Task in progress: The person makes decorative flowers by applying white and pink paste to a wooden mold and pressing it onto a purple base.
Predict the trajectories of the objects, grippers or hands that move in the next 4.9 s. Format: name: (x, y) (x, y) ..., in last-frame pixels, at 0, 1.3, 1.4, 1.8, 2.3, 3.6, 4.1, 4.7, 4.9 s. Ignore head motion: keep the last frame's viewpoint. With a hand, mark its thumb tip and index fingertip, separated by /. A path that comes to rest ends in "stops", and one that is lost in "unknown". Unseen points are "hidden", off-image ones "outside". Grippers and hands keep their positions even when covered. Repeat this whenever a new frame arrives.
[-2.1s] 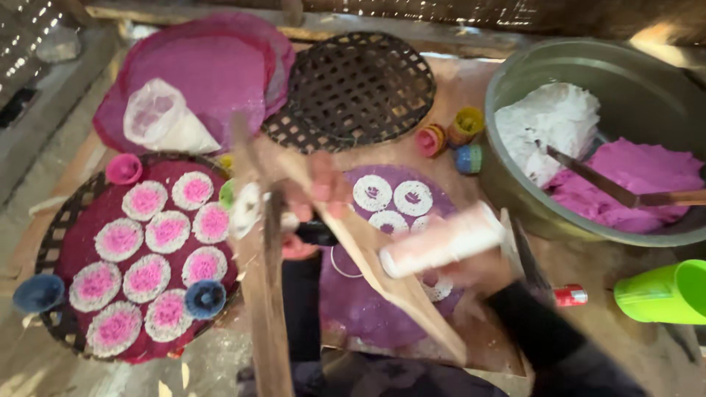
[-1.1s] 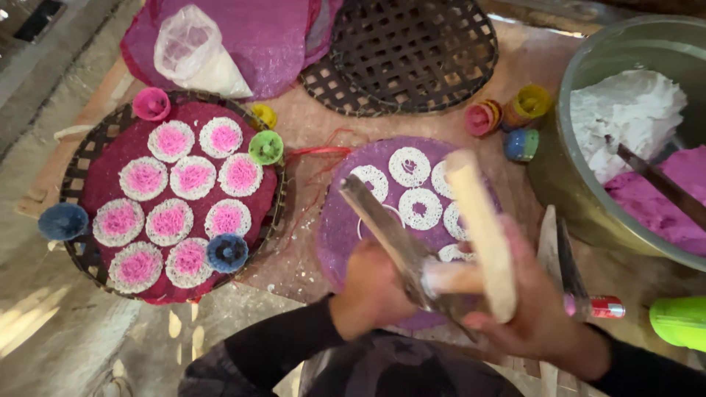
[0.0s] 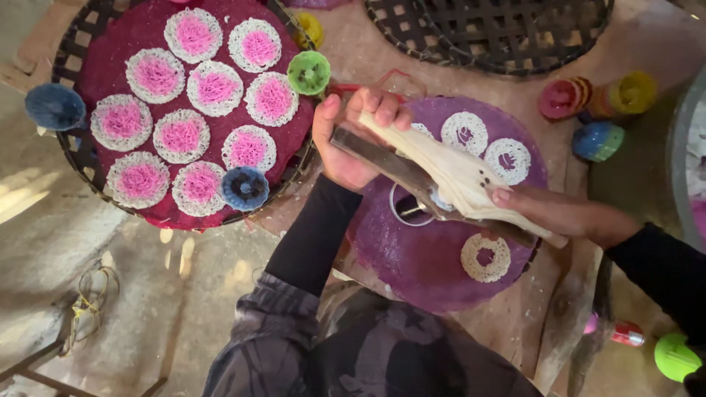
light wooden plunger with crossbar handle: (463, 182) (439, 187) (435, 190) (493, 186) (385, 140) (439, 203) (581, 245) (624, 329) (668, 319)
dark wooden press holder with dough barrel: (432, 196) (389, 180) (389, 185) (443, 189) (386, 181) (466, 237) (486, 259) (450, 242) (467, 231)
thin white ring mold: (414, 203) (414, 203) (414, 203) (414, 203) (421, 204) (448, 229) stops
left hand: (327, 100)/(365, 113) (315, 109)/(335, 134) (311, 114)/(331, 137) (400, 126)/(429, 112) (413, 173)/(395, 135) (456, 233)/(460, 197) (494, 244)/(505, 221) (427, 266)/(446, 243) (454, 255)/(471, 223)
right hand: (494, 194)/(485, 225) (461, 211)/(484, 213) (461, 215)/(488, 228) (517, 212)/(537, 240) (419, 231)/(429, 179) (602, 240)/(599, 204) (563, 184)/(605, 156) (599, 318)/(641, 341) (652, 298)/outside

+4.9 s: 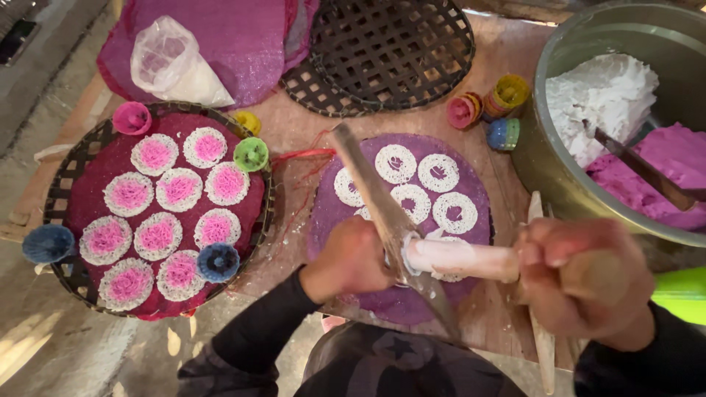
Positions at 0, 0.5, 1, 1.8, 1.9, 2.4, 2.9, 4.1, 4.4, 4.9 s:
light wooden plunger with crossbar handle: (535, 268) (561, 152) (321, 148) (303, 159) (312, 156) (346, 141) (386, 123) (272, 101) (309, 108) (289, 117)
dark wooden press holder with dough barrel: (406, 248) (421, 258) (327, 248) (316, 247) (325, 242) (377, 208) (447, 191) (332, 150) (367, 164) (340, 158)
long dark spatula knife: (642, 168) (635, 151) (630, 138) (633, 118) (633, 120) (624, 157) (518, 196) (480, 188) (485, 190) (459, 187)
left hand: (402, 273)/(407, 240) (446, 276)/(425, 208) (295, 200)/(291, 174) (288, 209)/(276, 189) (302, 215)/(287, 187) (369, 176)/(352, 158) (456, 159)/(431, 159) (360, 135)/(331, 108) (376, 146)/(359, 119) (351, 144)/(333, 122)
right hand: (524, 255)/(566, 280) outside/(678, 138) (604, 132)/(629, 127) (612, 107)/(614, 113) (607, 106)/(610, 110) (646, 174)/(645, 158) (535, 208)/(530, 198) (509, 230)/(502, 196) (540, 228)/(517, 185) (533, 228)/(518, 196)

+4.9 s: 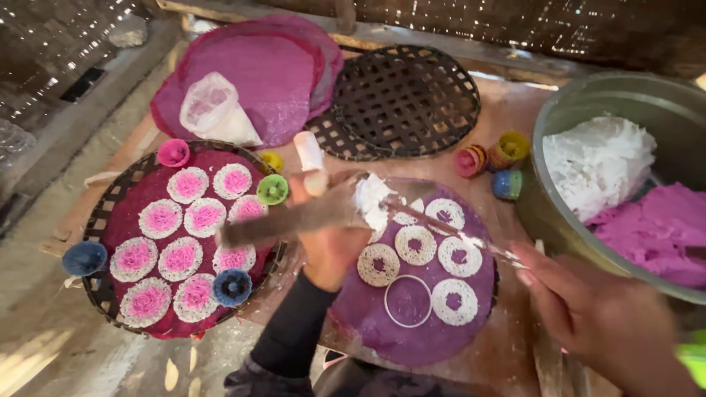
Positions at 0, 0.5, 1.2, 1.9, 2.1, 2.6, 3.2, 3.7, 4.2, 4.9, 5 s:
light wooden plunger with crossbar handle: (313, 168) (337, 169) (319, 175) (428, 302) (540, 281) (503, 269) (481, 266) (447, 288) (439, 297) (428, 294) (425, 299)
dark wooden press holder with dough barrel: (355, 205) (382, 212) (284, 229) (324, 230) (339, 211) (422, 296) (439, 282) (424, 306) (412, 308) (393, 300) (393, 306)
long dark spatula knife: (463, 237) (448, 227) (624, 160) (622, 201) stops
left hand: (366, 193)/(351, 174) (361, 174)/(328, 177) (382, 179)/(372, 147) (403, 202)/(388, 179) (382, 212)/(370, 191) (439, 315)/(433, 283) (431, 318)/(408, 220) (328, 237)/(355, 247) (324, 245)/(348, 264) (315, 245)/(338, 264) (313, 252)/(335, 271)
right hand: (534, 281)/(518, 249) (476, 265)/(475, 244) (639, 204)/(642, 200) (454, 298)/(426, 289) (567, 264)/(524, 247) (484, 338)/(510, 243) (515, 303)/(497, 304) (489, 298)/(492, 314) (474, 305)/(472, 314) (456, 307)/(471, 307) (455, 313)/(489, 330)

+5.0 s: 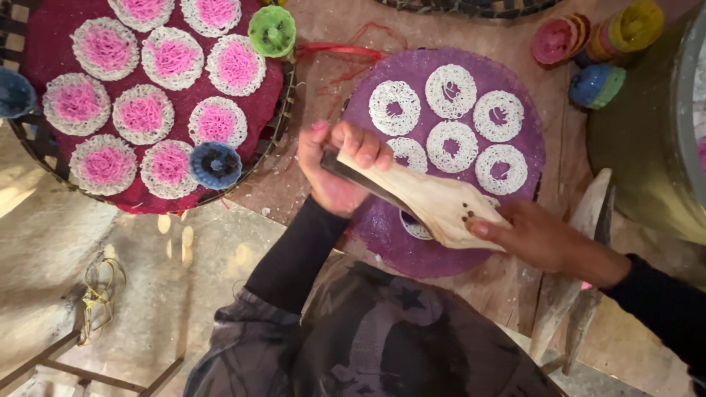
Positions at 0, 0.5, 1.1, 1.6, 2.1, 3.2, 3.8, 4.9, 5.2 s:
light wooden plunger with crossbar handle: (447, 207) (510, 198) (351, 141) (317, 155) (387, 191) (392, 203) (394, 193) (445, 180) (404, 174)
dark wooden press holder with dough barrel: (406, 207) (463, 192) (346, 187) (313, 201) (324, 211) (361, 218) (345, 195) (394, 177) (338, 189)
thin white ring mold: (422, 217) (422, 217) (429, 214) (373, 220) hidden (371, 208) stops
left hand: (318, 126)/(345, 156) (455, 236)/(477, 152) (381, 178)/(366, 137) (354, 195)/(339, 157) (383, 225)/(364, 166) (239, 138)/(268, 171) (243, 137)/(271, 169) (364, 214)/(369, 188) (429, 204)/(435, 159)
right hand: (473, 225)/(498, 244) (552, 225)/(550, 227) (424, 242)/(442, 185) (394, 243)/(383, 183) (477, 203)/(445, 177) (432, 214)/(464, 245) (433, 213)/(476, 217) (471, 208)/(478, 198) (460, 203)/(478, 166)

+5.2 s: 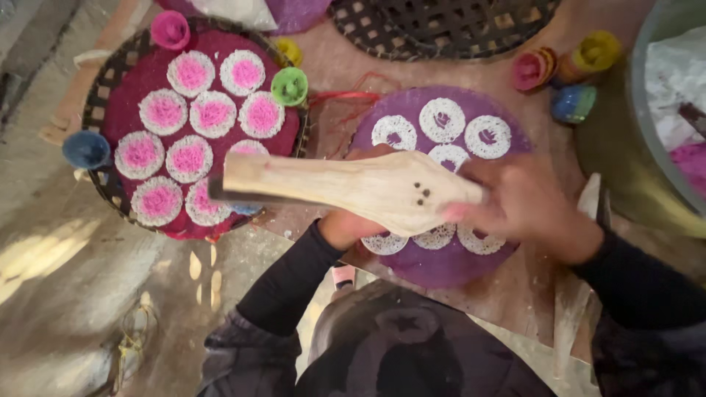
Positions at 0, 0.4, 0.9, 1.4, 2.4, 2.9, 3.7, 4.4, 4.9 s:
light wooden plunger with crossbar handle: (403, 193) (472, 171) (620, 220) (449, 108) (393, 95) (403, 109) (436, 62) (321, 57) (341, 42)
dark wooden press holder with dough barrel: (347, 210) (434, 224) (404, 219) (398, 227) (403, 190) (407, 200) (458, 145) (386, 115) (403, 105)
long dark spatula knife: (693, 118) (693, 118) (693, 118) (693, 118) outside outside outside (561, 157) (483, 187)
left hand: (426, 216)/(426, 176) (426, 191)/(420, 176) (413, 247)/(429, 211) (410, 183)/(403, 136) (383, 165)/(381, 142) (375, 152)/(378, 125) (479, 144)/(478, 96) (405, 96)/(380, 70) (413, 95)/(401, 60)
right hand: (454, 213)/(468, 183) (451, 89)/(461, 52) (643, 214)/(624, 219) (524, 106)/(513, 93) outside (691, 120)/(680, 114) outside/(681, 131) (572, 203)/(577, 178) (503, 220)/(482, 207)

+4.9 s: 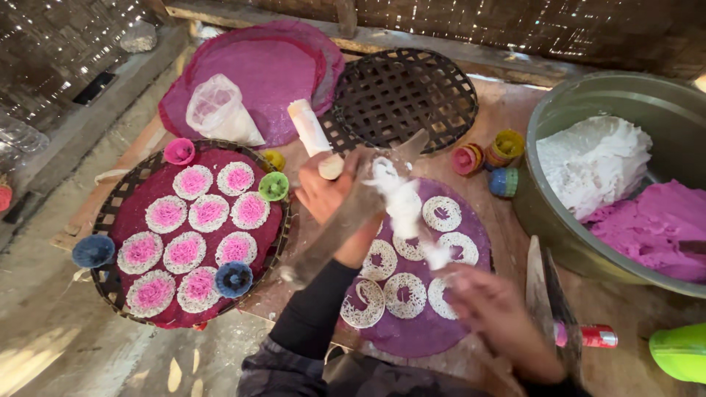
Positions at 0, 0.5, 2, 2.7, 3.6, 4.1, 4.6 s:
light wooden plunger with crossbar handle: (321, 149) (382, 233) (446, 259) (414, 285) (403, 305) (461, 266) (314, 253)
dark wooden press holder with dough barrel: (373, 190) (269, 222) (397, 280) (383, 302) (375, 322) (391, 283) (309, 301)
thin white ring mold: (362, 303) (362, 303) (362, 303) (362, 303) (362, 303) (362, 303) (368, 318)
long dark spatula knife: (430, 245) (641, 242) hidden hidden hidden hidden hidden
left hand: (380, 182)/(367, 158) (320, 229)/(310, 200) (411, 305)/(402, 260) (277, 247)/(299, 256) (274, 263)/(294, 274) (396, 313)/(388, 270) (330, 288)/(310, 260)

